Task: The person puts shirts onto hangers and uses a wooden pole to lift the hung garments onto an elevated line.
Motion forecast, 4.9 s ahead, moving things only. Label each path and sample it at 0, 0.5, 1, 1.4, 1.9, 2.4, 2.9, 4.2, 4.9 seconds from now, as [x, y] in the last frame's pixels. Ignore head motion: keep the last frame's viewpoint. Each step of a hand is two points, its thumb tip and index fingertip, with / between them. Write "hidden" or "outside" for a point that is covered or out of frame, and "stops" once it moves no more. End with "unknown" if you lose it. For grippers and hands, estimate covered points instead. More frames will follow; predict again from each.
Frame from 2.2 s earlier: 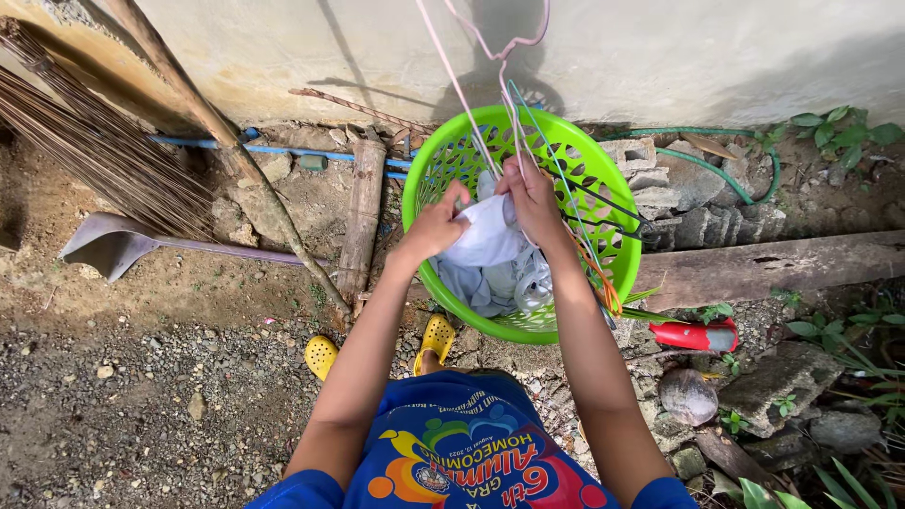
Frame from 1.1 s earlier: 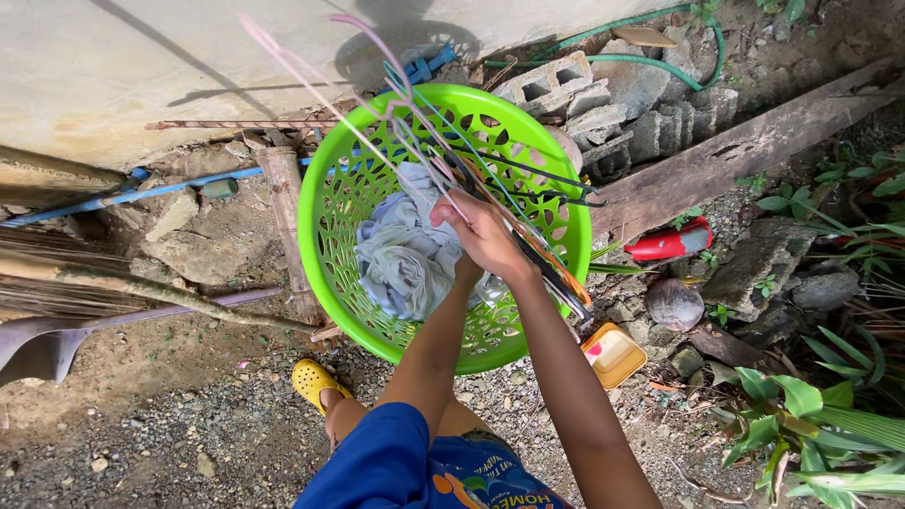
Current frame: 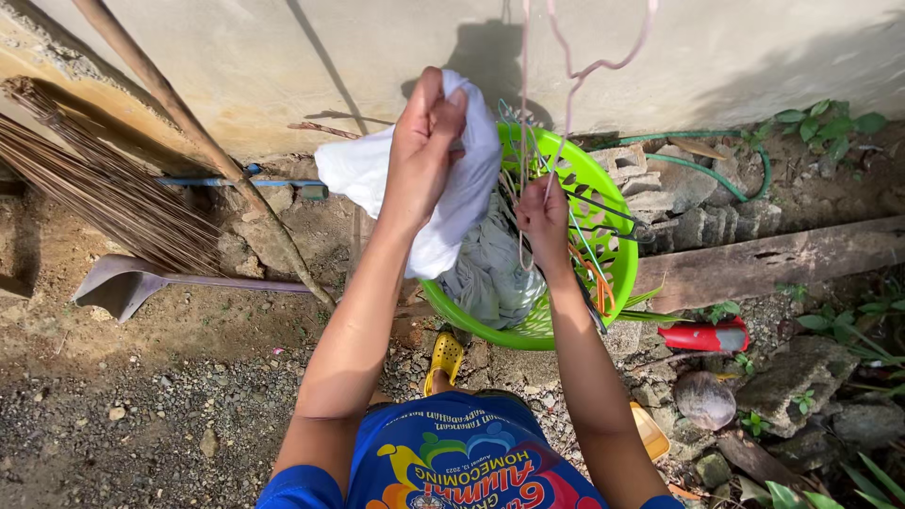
pink wire hanger: [552, 92] outside [477, 148] [332, 154] [141, 170] [55, 113] [267, 9] [241, 173] [182, 225]
white T-shirt with large gray lettering: [424, 177] [456, 160] [354, 175] [285, 209] [172, 297] [79, 327] [99, 312] [115, 341] [143, 426]
left hand: [464, 92]/[461, 102] [395, 76]/[372, 71] [251, 38]/outside [272, 202]/[226, 143] [135, 167]/[180, 171] [48, 327]/[41, 327] outside [56, 210]/[15, 163] [77, 291]/[68, 258]
right hand: [530, 185]/[526, 192] [559, 53]/[590, 58] outside outside [113, 239]/[148, 217] outside [173, 149]/[201, 152] [91, 255]/[79, 218] [223, 387]/[207, 386]

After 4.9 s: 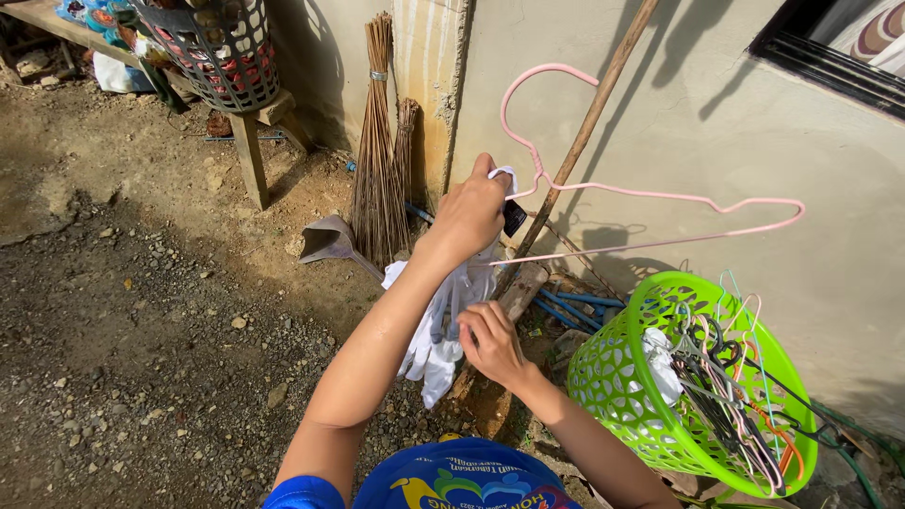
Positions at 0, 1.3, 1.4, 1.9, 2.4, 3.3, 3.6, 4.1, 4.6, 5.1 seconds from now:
pink wire hanger: [580, 205] [414, 190] [410, 186] [432, 171] [417, 161] [431, 170] [487, 170] [516, 184] [525, 175] [477, 141]
white T-shirt with large gray lettering: [445, 304] [453, 273] [448, 267] [466, 260] [425, 253] [439, 253] [426, 249] [493, 285] [479, 269] [437, 256]
left hand: [490, 206]/[502, 187] [418, 170]/[391, 180] [403, 167]/[383, 173] [432, 148]/[418, 157] [415, 107]/[393, 147] [423, 101]/[409, 145] [484, 127]/[463, 154] [382, 215]/[380, 218] [349, 196]/[353, 186] [394, 149]/[368, 145]
right hand: [461, 320]/[461, 311] [566, 238]/[575, 240] [566, 241]/[572, 244] [434, 245]/[428, 228] [524, 212]/[530, 216] [542, 202]/[541, 199] [514, 176]/[513, 182] [540, 184]/[552, 189] [554, 174]/[561, 179] [503, 140]/[514, 147]

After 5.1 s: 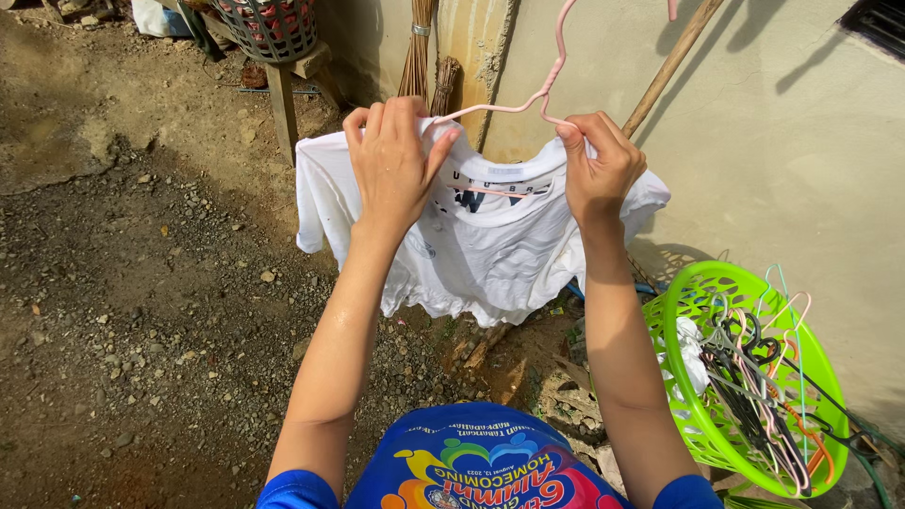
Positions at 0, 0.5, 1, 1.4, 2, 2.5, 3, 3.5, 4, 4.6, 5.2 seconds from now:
pink wire hanger: [530, 120] [418, 72] [433, 57] [470, 29] outside [401, 29] [396, 77] [372, 70] [354, 8] outside outside
white T-shirt with large gray lettering: [481, 233] [418, 191] [405, 173] [435, 129] [447, 93] [368, 138] [388, 169] [360, 175] [345, 145] [343, 107] [364, 115]
long wooden pole: [672, 68] [672, 68] [672, 68] outside outside [455, 35] [386, 77] [383, 89] [456, 206] [437, 192] [452, 183]
left hand: [447, 123]/[422, 119] [366, 65]/[344, 79] [391, 40]/[374, 56] [437, 26]/[423, 43] outside/[433, 13] [375, 38]/[376, 66] [380, 94]/[385, 110] [359, 77]/[370, 99] [334, 14]/[332, 39] outside outside
right hand: [557, 120]/[568, 128] [569, 140]/[592, 94] [547, 114]/[553, 72] [594, 76]/[634, 58] [567, 40]/[561, 57] [494, 233]/[506, 238] [456, 197]/[430, 206] [442, 148]/[433, 174] [497, 305]/[487, 326] [485, 292]/[475, 316] [497, 302]/[484, 322]

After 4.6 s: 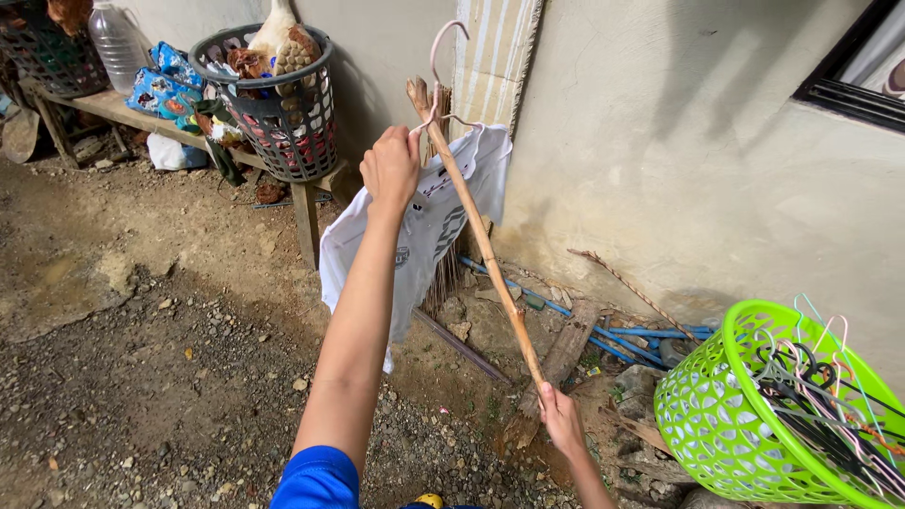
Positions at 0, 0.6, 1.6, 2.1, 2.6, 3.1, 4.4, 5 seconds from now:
pink wire hanger: [436, 127] [438, 85] hidden hidden hidden hidden hidden hidden
white T-shirt with large gray lettering: [410, 233] [425, 235] [396, 18] outside outside outside hidden hidden
long wooden pole: [509, 304] [522, 295] [563, 177] [582, 114] [615, 31] [612, 35] [613, 122] [571, 150]
left hand: [416, 129]/[406, 143] [417, 94]/[408, 100] [536, 70]/[559, 60] [570, 155]/[580, 172] outside outside [600, 152]/[603, 110] [593, 184]/[585, 150]
right hand: [548, 384]/[539, 409] [564, 395]/[551, 415] [561, 248]/[548, 264] [627, 41]/[615, 13] [623, 54]/[578, 62] outside [579, 178]/[591, 176] [576, 222]/[581, 215]

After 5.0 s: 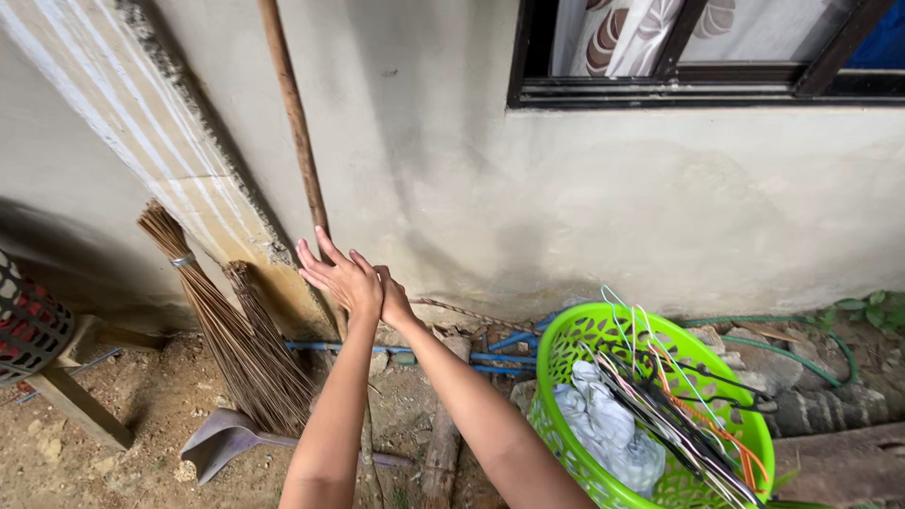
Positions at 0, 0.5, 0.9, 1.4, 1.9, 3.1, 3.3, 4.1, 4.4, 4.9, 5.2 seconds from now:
long wooden pole: [320, 219] [395, 349] stops
white plastic hanger: hidden hidden hidden hidden hidden [674, 344] [660, 341] [715, 377] [736, 404] [677, 352] [614, 329]
white shirt with small dark emblem: [608, 424] [608, 424] [580, 415] [578, 398] [591, 407] [607, 403] [614, 392] [609, 374] [631, 390] [597, 467] outside
bunch of assorted hangers: [676, 410] [676, 410] [676, 410] [661, 397] [679, 391] [733, 439] stops
left hand: [352, 254]/[318, 229] [571, 359]/[573, 355] [593, 414]/[592, 409] [608, 416]/[604, 390] [598, 380]/[602, 373] [577, 372]/[580, 361] [570, 358]/[576, 350] [528, 352]/[518, 333] [541, 360]/[533, 340] [480, 416]/[465, 419] [441, 472]/[426, 471]
right hand: [368, 286]/[372, 275] [577, 388]/[577, 381] [588, 445]/[585, 442] [582, 422]/[584, 418] [575, 412]/[581, 409] [700, 366]/[703, 349] [683, 367]/[723, 349] outside/[863, 450] [822, 499]/[763, 410] [608, 404]/[619, 398] [564, 422]/[566, 412]

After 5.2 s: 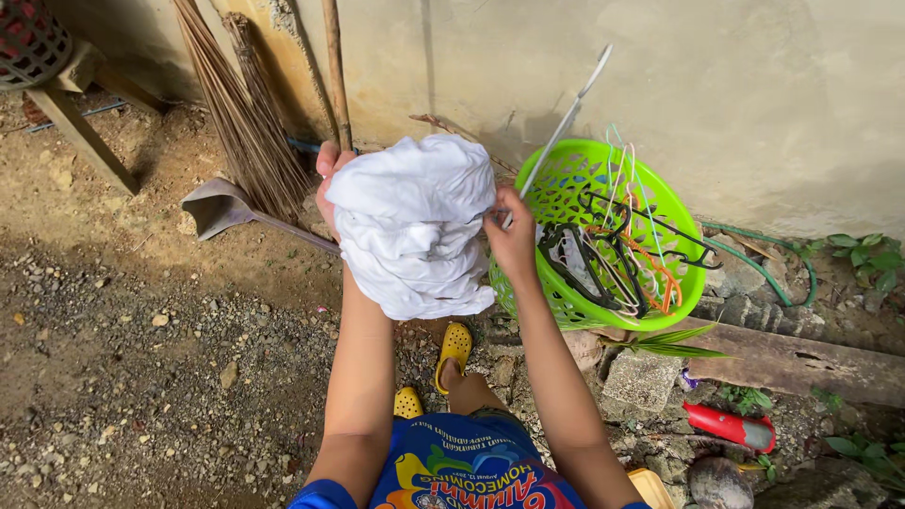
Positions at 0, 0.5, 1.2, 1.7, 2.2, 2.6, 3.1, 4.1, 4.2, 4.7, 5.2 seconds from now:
white plastic hanger: [559, 134] [619, 23] outside outside [512, 50] [563, 38] [650, 68] [599, 142] [596, 94] [660, 115] [574, 84]
white shirt with small dark emblem: [414, 226] [450, 213] [468, 216] [455, 203] [376, 277] [382, 264] [390, 232] [381, 268] [382, 230] [389, 218] [383, 281]
left hand: [338, 177]/[326, 174] [330, 210]/[333, 200] [437, 257]/[412, 169] [359, 218]/[359, 207] [421, 153]/[413, 165] [355, 250]/[351, 268] [342, 189]/[352, 197] [374, 91]/[398, 87] [359, 100]/[386, 96] [384, 91]/[397, 81] [465, 140]/[413, 148]
right hand: [483, 214]/[487, 204] [527, 127]/[541, 135] [509, 88]/[528, 95] [534, 84]/[550, 91] [413, 218]/[429, 189] [386, 179]/[410, 191] [463, 170]/[483, 187] [375, 203]/[388, 200] [387, 189]/[397, 187] [415, 159]/[421, 150] [349, 200]/[356, 159]

